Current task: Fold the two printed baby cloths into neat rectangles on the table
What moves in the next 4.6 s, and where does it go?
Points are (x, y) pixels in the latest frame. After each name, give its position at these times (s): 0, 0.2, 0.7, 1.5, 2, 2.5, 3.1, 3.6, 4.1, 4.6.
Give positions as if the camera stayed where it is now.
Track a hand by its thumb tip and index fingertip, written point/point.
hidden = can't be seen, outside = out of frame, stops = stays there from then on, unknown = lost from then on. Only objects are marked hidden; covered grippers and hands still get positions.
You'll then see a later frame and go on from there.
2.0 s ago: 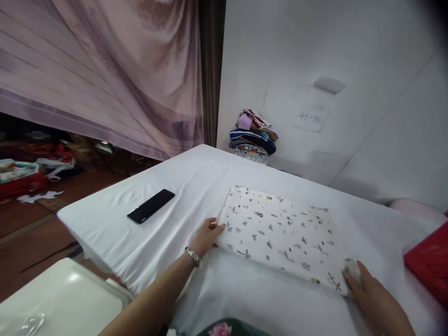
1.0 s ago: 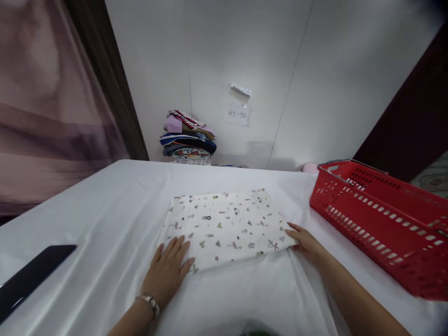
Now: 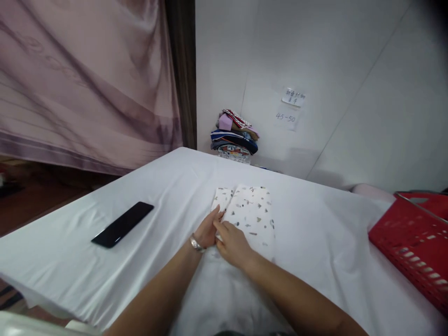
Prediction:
white printed baby cloth: (246, 217) (247, 215) (241, 218) (239, 222) (238, 222) (235, 220) (238, 222) (236, 232) (239, 228) (240, 230)
left hand: (221, 205)/(232, 214) (232, 207)/(238, 215) (224, 208)/(224, 205) (217, 204)/(218, 207) (213, 213)/(212, 207) (216, 218)/(211, 208) (221, 219)/(210, 215) (224, 202)/(225, 192) (234, 235)/(233, 219) (225, 232)/(223, 217)
right hand: (219, 240)/(212, 223) (223, 240)/(214, 228) (212, 253)/(203, 244) (209, 256)/(197, 249) (203, 265)/(192, 258) (246, 255)/(243, 237) (254, 199)/(264, 194) (283, 252)/(280, 242) (282, 246)/(277, 242) (282, 236)/(277, 240)

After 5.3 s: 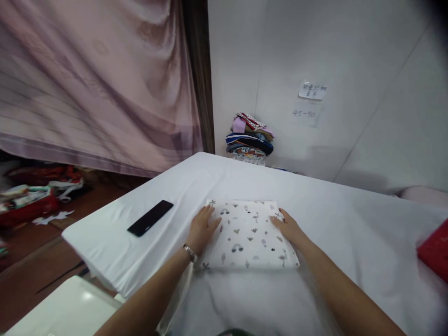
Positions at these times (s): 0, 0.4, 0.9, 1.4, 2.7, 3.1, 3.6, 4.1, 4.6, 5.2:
left hand: (219, 219)/(215, 209) (217, 206)/(212, 204) (215, 202)/(209, 197) (214, 200)/(212, 203) (219, 200)/(215, 203) (224, 195)/(220, 196) (240, 214)/(236, 201) (268, 221)/(264, 207) (267, 221)/(263, 207) (278, 215)/(275, 202)
right hand: (272, 216)/(278, 208) (268, 205)/(273, 200) (270, 205)/(270, 201) (272, 205)/(272, 201) (269, 204)/(270, 203) (275, 207)/(276, 207) (283, 226)/(281, 225) (288, 218)/(287, 210) (279, 205)/(277, 203) (284, 203)/(284, 200)

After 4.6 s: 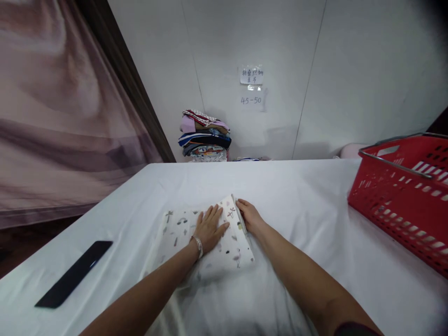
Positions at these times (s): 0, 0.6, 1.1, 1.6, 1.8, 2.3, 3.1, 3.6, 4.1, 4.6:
white printed baby cloth: (206, 239) (210, 238) (210, 238) (249, 219) (248, 219) (242, 219) (232, 231) (205, 244) stops
left hand: (226, 224)/(222, 209) (237, 213)/(233, 200) (174, 228)/(167, 229) (202, 226)/(200, 225) (201, 236)/(203, 238) (202, 233)/(202, 232) (187, 230)/(187, 225) (159, 227)/(164, 224) (190, 242)/(188, 229) (197, 245)/(196, 233)
right hand: (236, 203)/(237, 200) (239, 200)/(243, 195) (239, 209)/(243, 196) (275, 197)/(280, 187) (271, 200)/(278, 188) (254, 247)/(252, 223) (246, 268)/(241, 245) (196, 335)/(188, 300) (256, 223)/(252, 218) (256, 221)/(255, 226)

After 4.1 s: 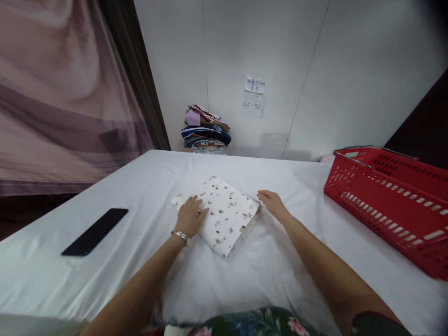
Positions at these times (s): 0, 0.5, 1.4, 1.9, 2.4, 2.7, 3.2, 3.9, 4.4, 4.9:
white printed baby cloth: (218, 214) (216, 212) (217, 211) (216, 210) (216, 210) (216, 210) (217, 211) (217, 212) (218, 214) (204, 208)
left hand: (205, 209)/(200, 201) (211, 211)/(207, 204) (231, 215)/(228, 204) (230, 215)/(228, 204) (230, 215)/(228, 204) (229, 214)/(227, 205) (222, 212)/(220, 206) (222, 212)/(221, 205) (186, 198)/(173, 197) (198, 179)/(194, 180)
right hand: (259, 195)/(255, 194) (258, 197)/(256, 201) (260, 195)/(258, 201) (251, 199)/(251, 201) (249, 202)/(251, 206) (254, 202)/(253, 205) (251, 198)/(251, 201) (250, 200)/(250, 200) (250, 201)/(250, 201) (234, 217)/(234, 222)

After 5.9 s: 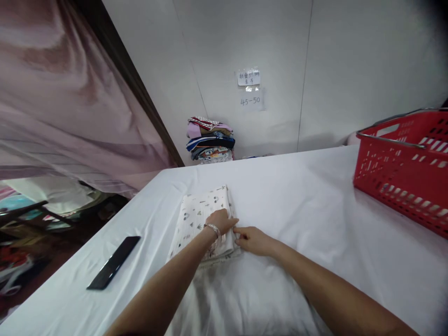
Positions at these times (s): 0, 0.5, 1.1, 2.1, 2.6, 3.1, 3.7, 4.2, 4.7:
left hand: (236, 219)/(228, 221) (225, 218)/(224, 219) (224, 219)/(224, 219) (227, 222)/(226, 220) (226, 221)/(226, 220) (236, 221)/(226, 218) (226, 223)/(223, 219) stops
right hand: (239, 242)/(234, 243) (237, 237)/(236, 241) (234, 243)/(233, 247) (237, 240)/(238, 243) (231, 237)/(240, 243) (229, 242)/(232, 246) (231, 236)/(238, 237) (229, 240)/(224, 237) (227, 234)/(234, 236)

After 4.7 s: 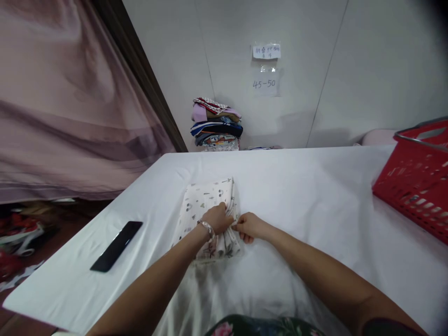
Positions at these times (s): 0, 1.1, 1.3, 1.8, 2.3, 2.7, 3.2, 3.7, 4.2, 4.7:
left hand: (230, 218)/(226, 212) (232, 218)/(228, 214) (234, 217)/(229, 216) (201, 207)/(193, 199) (203, 198)/(197, 190) (202, 199)/(196, 191) (205, 194)/(198, 186) (207, 194)/(201, 186) stops
right hand: (231, 229)/(239, 233) (238, 219)/(238, 220) (238, 220)/(238, 221) (237, 206)/(235, 206) (232, 198)/(231, 198) (237, 193)/(236, 194) (237, 188)/(235, 188) (238, 185)/(236, 186) (234, 182)/(234, 184) (234, 180)/(235, 183)

